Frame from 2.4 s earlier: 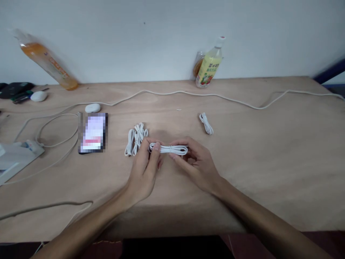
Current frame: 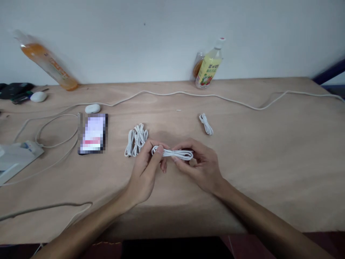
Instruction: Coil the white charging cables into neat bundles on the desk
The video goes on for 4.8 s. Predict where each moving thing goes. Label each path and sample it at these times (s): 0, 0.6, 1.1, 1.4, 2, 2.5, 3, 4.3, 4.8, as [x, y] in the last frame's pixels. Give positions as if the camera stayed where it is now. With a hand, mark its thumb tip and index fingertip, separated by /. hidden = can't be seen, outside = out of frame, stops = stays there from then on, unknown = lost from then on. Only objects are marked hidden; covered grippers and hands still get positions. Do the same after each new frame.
left hand: [164, 145]/[168, 152] [167, 144]/[167, 153] [169, 147]/[169, 149] [171, 151]/[173, 150] [170, 149]/[170, 150] [171, 147]/[165, 157] [172, 146]/[164, 158] [170, 148]/[172, 146] [176, 155]/[174, 149]
right hand: [173, 156]/[172, 154] [172, 156]/[169, 153] [172, 156]/[173, 153] [172, 155]/[174, 153] [169, 160]/[173, 150] [170, 158]/[171, 154] [170, 157]/[170, 154] [183, 142]/[173, 146] [180, 144]/[176, 147]

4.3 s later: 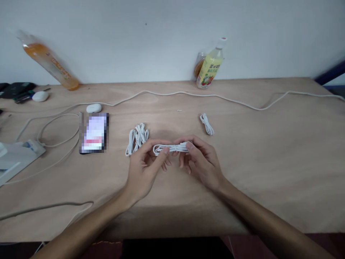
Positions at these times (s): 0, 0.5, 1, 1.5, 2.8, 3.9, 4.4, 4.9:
coiled white charging cable: [172, 148] [172, 152] [172, 152] [172, 152] [171, 153] [172, 154] [174, 153] [175, 155]
left hand: [170, 148]/[172, 146] [176, 155]/[174, 149] [175, 153]/[174, 152] [175, 153]/[174, 152] [175, 154]/[175, 153] [176, 154]/[175, 153] [177, 156]/[176, 150] [178, 158]/[178, 152]

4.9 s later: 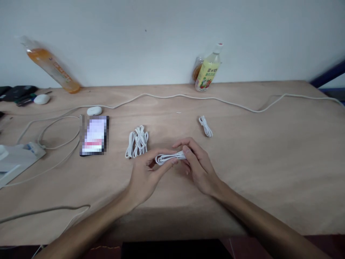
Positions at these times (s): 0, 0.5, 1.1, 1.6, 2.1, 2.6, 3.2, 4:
right hand: [181, 145]/[172, 150] [180, 146]/[172, 151] [181, 141]/[172, 149] [178, 142]/[167, 151] [177, 143]/[166, 151] [176, 143]/[165, 152] [178, 142]/[166, 151] [178, 146]/[179, 159]

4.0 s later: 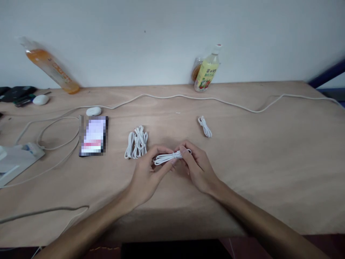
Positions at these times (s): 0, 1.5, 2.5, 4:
coiled white charging cable: [173, 156] [180, 170] stops
left hand: [176, 160]/[174, 155] [181, 175]/[180, 164] [173, 173]/[180, 167] [175, 174]/[178, 169]
right hand: [178, 146]/[178, 160] [175, 154]/[176, 160] [184, 154]/[183, 161] [183, 157]/[185, 162]

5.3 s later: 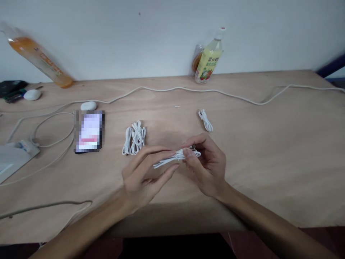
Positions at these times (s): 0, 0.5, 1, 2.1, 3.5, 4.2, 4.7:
coiled white charging cable: [177, 157] [175, 157] [176, 158] [176, 157] [174, 146] [165, 150] [174, 146]
left hand: [174, 163]/[176, 154] [174, 160]/[175, 155] [172, 160]/[177, 156] [171, 162]/[174, 157] [167, 152]/[166, 141] [161, 140]/[159, 145] [173, 150]/[177, 153]
right hand: [181, 150]/[183, 151] [178, 152]/[182, 152] [179, 150]/[183, 151] [186, 146]/[183, 149] [184, 137]/[181, 142] [168, 152]/[172, 153] [168, 145]/[171, 146]

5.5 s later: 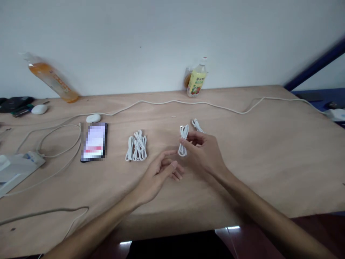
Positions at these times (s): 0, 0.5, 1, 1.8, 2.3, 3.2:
coiled white charging cable: [183, 140] [188, 131] [190, 128] stops
right hand: [179, 139]/[181, 142] [187, 132]/[187, 136] [191, 128]/[190, 126] [192, 127]/[194, 126] [191, 128]/[200, 123] [193, 131]/[198, 127]

